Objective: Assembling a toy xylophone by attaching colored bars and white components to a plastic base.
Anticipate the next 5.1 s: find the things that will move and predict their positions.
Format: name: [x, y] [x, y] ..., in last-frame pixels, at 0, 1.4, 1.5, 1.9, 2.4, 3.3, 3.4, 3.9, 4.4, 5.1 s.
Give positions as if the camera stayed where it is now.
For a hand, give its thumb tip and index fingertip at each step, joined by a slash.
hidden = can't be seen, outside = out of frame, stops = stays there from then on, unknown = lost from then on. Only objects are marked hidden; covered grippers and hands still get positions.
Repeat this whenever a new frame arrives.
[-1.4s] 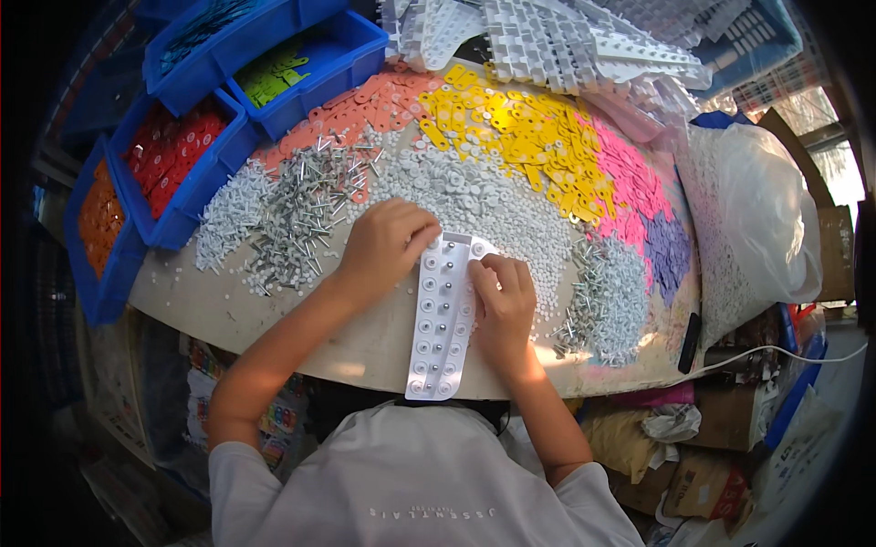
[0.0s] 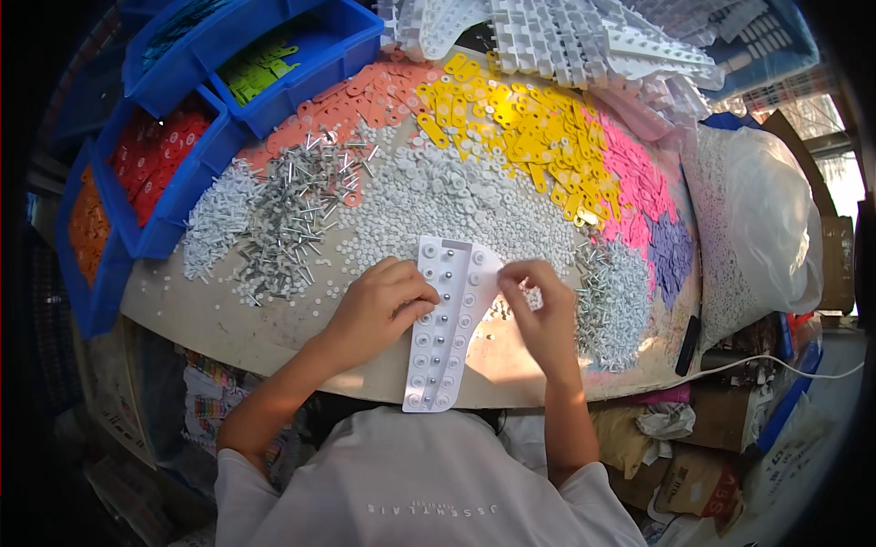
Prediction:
left hand: [426, 310]/[428, 303] [445, 211]/[448, 205] [472, 215]/[475, 209] [478, 214]/[477, 211] [479, 218]/[481, 213] [424, 328]/[425, 321] [423, 326]/[422, 317] [422, 322]/[418, 315] [457, 210]/[462, 200] [445, 217]/[438, 206]
right hand: [503, 283]/[505, 276] [521, 238]/[521, 230] [512, 223]/[513, 215] [503, 216]/[507, 210] [518, 263]/[521, 256] [463, 326]/[467, 317] [460, 326]/[466, 317] [460, 326]/[466, 318] [498, 221]/[497, 211] [503, 254]/[509, 248]

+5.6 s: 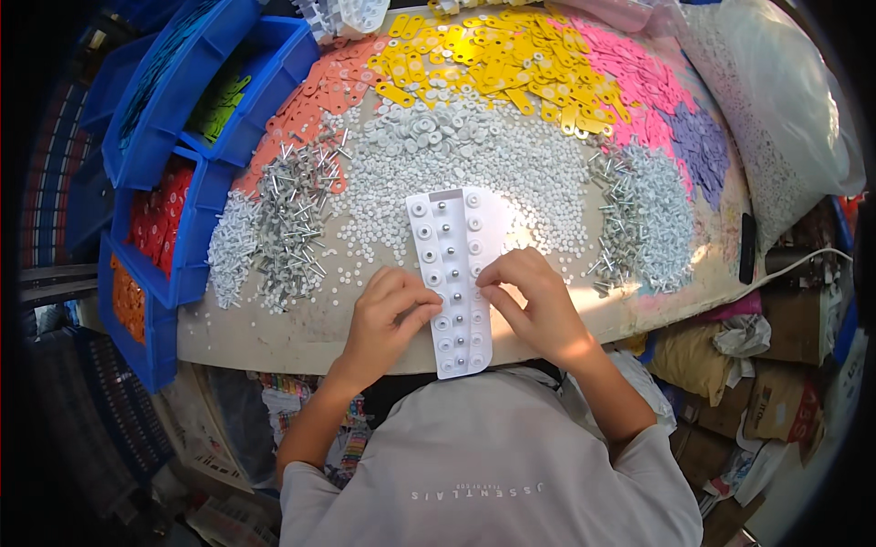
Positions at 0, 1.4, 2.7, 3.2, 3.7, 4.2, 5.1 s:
left hand: [434, 308]/[432, 300] [424, 145]/[420, 137] [444, 327]/[440, 317] [425, 307]/[421, 300] [406, 153]/[405, 143] [413, 157]/[409, 149] [448, 349]/[450, 338]
right hand: [487, 293]/[488, 285] [473, 151]/[468, 143] [484, 321]/[484, 311] [493, 320]/[487, 308] [488, 177]/[484, 169] [440, 147]/[438, 144] [483, 341]/[484, 332]

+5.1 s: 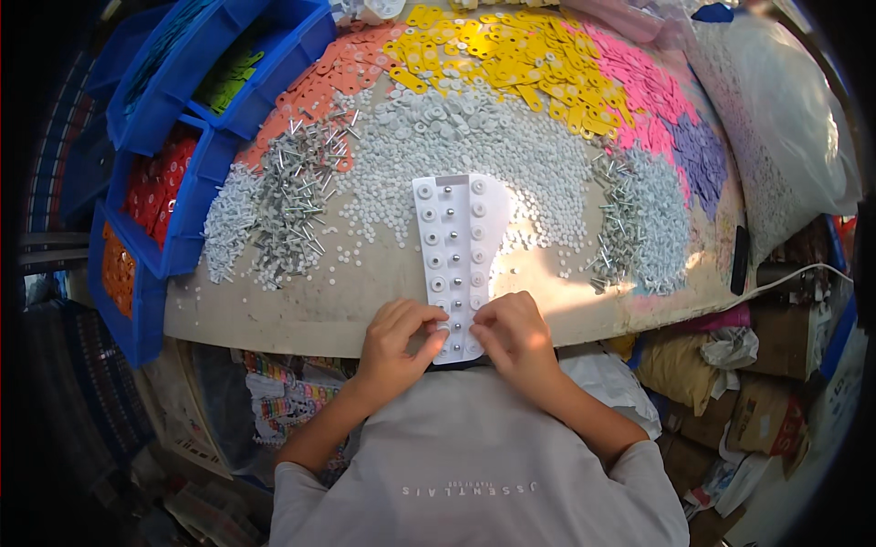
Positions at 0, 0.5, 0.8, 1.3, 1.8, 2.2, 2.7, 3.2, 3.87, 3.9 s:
left hand: [443, 336]/[446, 325] [427, 308]/[427, 298] [388, 139]/[389, 132] [406, 133]/[400, 128] [442, 355]/[444, 343] [448, 354]/[444, 345] [445, 349]/[450, 339] [449, 344]/[448, 338] [174, 277]/[157, 264] [142, 276]/[130, 267]
right hand: [479, 330]/[480, 320] [483, 327]/[484, 316] [489, 174]/[484, 160] [459, 139]/[456, 137] [497, 338]/[494, 331] [485, 349]/[485, 344] [484, 339]/[483, 334] [482, 333]/[481, 331] [438, 208]/[428, 192] [406, 207]/[392, 193]

